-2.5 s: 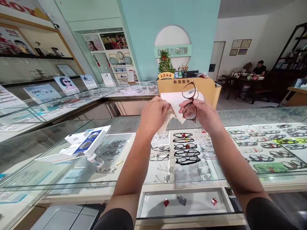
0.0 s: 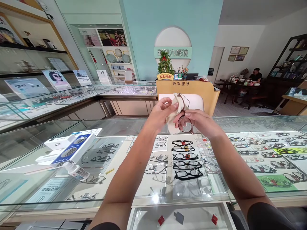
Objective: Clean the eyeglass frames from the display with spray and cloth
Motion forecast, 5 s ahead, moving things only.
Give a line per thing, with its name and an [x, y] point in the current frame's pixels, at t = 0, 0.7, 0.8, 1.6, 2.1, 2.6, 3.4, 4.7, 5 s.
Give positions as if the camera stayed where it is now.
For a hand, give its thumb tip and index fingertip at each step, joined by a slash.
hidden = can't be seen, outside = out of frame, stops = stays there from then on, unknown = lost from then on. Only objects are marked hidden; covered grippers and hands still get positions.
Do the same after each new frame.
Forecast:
brown round eyeglasses: [183, 112] [181, 114] [181, 113] [183, 110] [190, 99] [187, 101] [176, 95] stops
beige cleaning cloth: [174, 110] [174, 112] [173, 114] [174, 110] [175, 120] [185, 119] [176, 113] stops
left hand: [180, 104]/[172, 102] [175, 97]/[175, 110] [175, 98]/[174, 109] [171, 95]/[174, 105] [179, 102]/[179, 113] [191, 111]/[187, 117] unknown
right hand: [183, 114]/[175, 124] [180, 114]/[173, 123] [182, 112]/[177, 121] [185, 109]/[178, 116] [194, 100]/[186, 102] [190, 101]/[179, 103] [180, 121]/[180, 102] [183, 115]/[186, 111] [184, 116]/[185, 113]

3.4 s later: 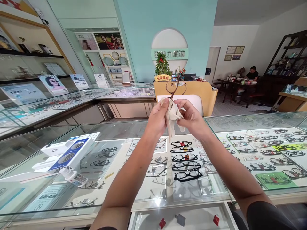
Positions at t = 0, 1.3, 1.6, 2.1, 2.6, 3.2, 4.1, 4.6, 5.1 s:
brown round eyeglasses: [172, 97] [173, 98] [173, 98] [174, 98] [175, 99] [175, 99] [177, 99] [183, 103] [182, 104]
beige cleaning cloth: [173, 115] [173, 115] [173, 116] [173, 116] [173, 117] [173, 116] [175, 118] [177, 118] [177, 121]
right hand: [177, 123]/[176, 104] [180, 116]/[182, 113] [181, 117]/[182, 114] [180, 118]/[181, 117] [180, 118]/[182, 118] [182, 121]/[183, 117] [186, 120]/[193, 109] [184, 105]/[182, 107] [183, 105]/[182, 106]

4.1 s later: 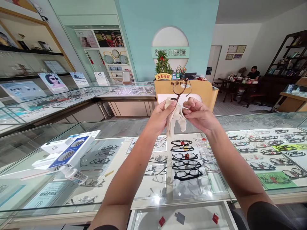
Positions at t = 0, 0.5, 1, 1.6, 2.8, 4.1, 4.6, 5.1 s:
brown round eyeglasses: [178, 97] [184, 101] [183, 102] [191, 99] [190, 108] [185, 91] [183, 95] [180, 93]
beige cleaning cloth: [176, 116] [177, 116] [178, 119] [166, 116] [165, 109] [155, 108] [157, 111] [157, 110]
left hand: [177, 101]/[175, 107] [184, 107]/[181, 108] [177, 101]/[175, 114] [165, 98]/[157, 110] [185, 114]/[174, 96] [179, 107]/[155, 85] [178, 107]/[156, 91] [177, 103]/[156, 89]
right hand: [187, 119]/[194, 108] [185, 103]/[183, 105] [184, 103]/[183, 105] [194, 98]/[195, 105] [193, 106]/[192, 111] [191, 107]/[200, 87] [191, 104]/[196, 83] [188, 103]/[196, 86]

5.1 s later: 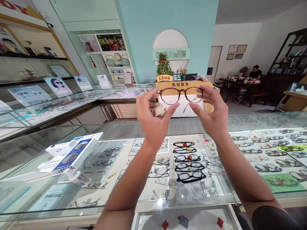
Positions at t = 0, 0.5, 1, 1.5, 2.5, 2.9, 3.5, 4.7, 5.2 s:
brown round eyeglasses: [182, 94] [181, 95] [180, 93] [180, 92] [183, 95] [182, 94] [183, 97] [189, 106] [184, 100]
beige cleaning cloth: [159, 112] [160, 108] [158, 109] [157, 108] [161, 109] [161, 105] [161, 104] hidden [169, 132]
left hand: [179, 105]/[158, 90] [180, 104]/[161, 95] [176, 103]/[161, 94] [175, 104]/[160, 93] [178, 106]/[157, 91] [178, 105]/[161, 90] [178, 106]/[165, 92] unknown
right hand: [190, 105]/[198, 86] [190, 103]/[196, 91] [189, 104]/[197, 88] [189, 105]/[200, 85] [211, 94]/[200, 89] [206, 94]/[200, 92] [206, 96]/[203, 98] [191, 106]/[190, 110] [184, 110]/[181, 106]

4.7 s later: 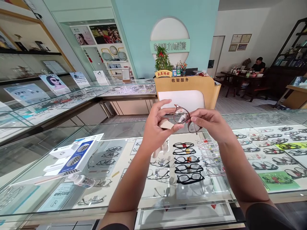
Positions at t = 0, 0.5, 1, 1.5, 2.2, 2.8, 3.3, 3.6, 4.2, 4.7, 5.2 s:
brown round eyeglasses: [188, 119] [184, 114] [167, 134] [160, 156] [158, 160] [158, 159] [159, 156] stops
beige cleaning cloth: hidden [168, 158] [138, 166] [144, 167] [143, 170] [142, 169] [139, 169] [129, 163] [122, 157] stops
thin silver eyeglasses: hidden hidden hidden hidden hidden hidden [160, 153] [160, 153] [161, 150] [176, 120] [194, 111]
right hand: [191, 118]/[189, 121] [183, 122]/[180, 118] [197, 125]/[191, 125] [199, 128]/[198, 132] [192, 134]/[193, 138] [190, 134]/[191, 139] [189, 135]/[190, 140] [190, 133]/[190, 138] [189, 133]/[191, 136] [207, 106]/[202, 115] [201, 113]/[196, 110]

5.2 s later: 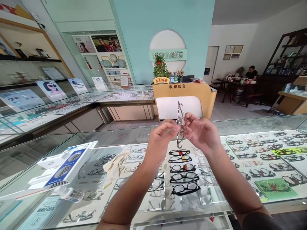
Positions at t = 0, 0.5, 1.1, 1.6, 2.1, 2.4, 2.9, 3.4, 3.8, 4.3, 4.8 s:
small white spray bottle: [70, 194] [70, 194] [70, 194] [70, 194] [70, 194] [70, 194] [70, 194] [70, 194] [70, 194] [51, 201] hidden
thin silver eyeglasses: [180, 125] [176, 122] [173, 122] [167, 121] [169, 124] [169, 123] [154, 117] [164, 121] [139, 165] outside [176, 190]
left hand: [180, 127]/[179, 132] [178, 126]/[177, 130] [178, 126]/[176, 128] [171, 124]/[170, 128] [176, 127]/[173, 133] [176, 126]/[174, 132] [163, 118]/[163, 122] [172, 122]/[170, 126] [158, 148]/[161, 142] [69, 190]/[47, 190] unknown
right hand: [193, 122]/[188, 119] [184, 129]/[187, 121] [177, 127]/[180, 129] [187, 119]/[187, 121] [178, 124]/[188, 111] [186, 124]/[190, 110] [188, 120]/[188, 116] [174, 132]/[174, 119] [163, 149]/[160, 140] [166, 172]/[161, 161] [187, 161]/[181, 155]

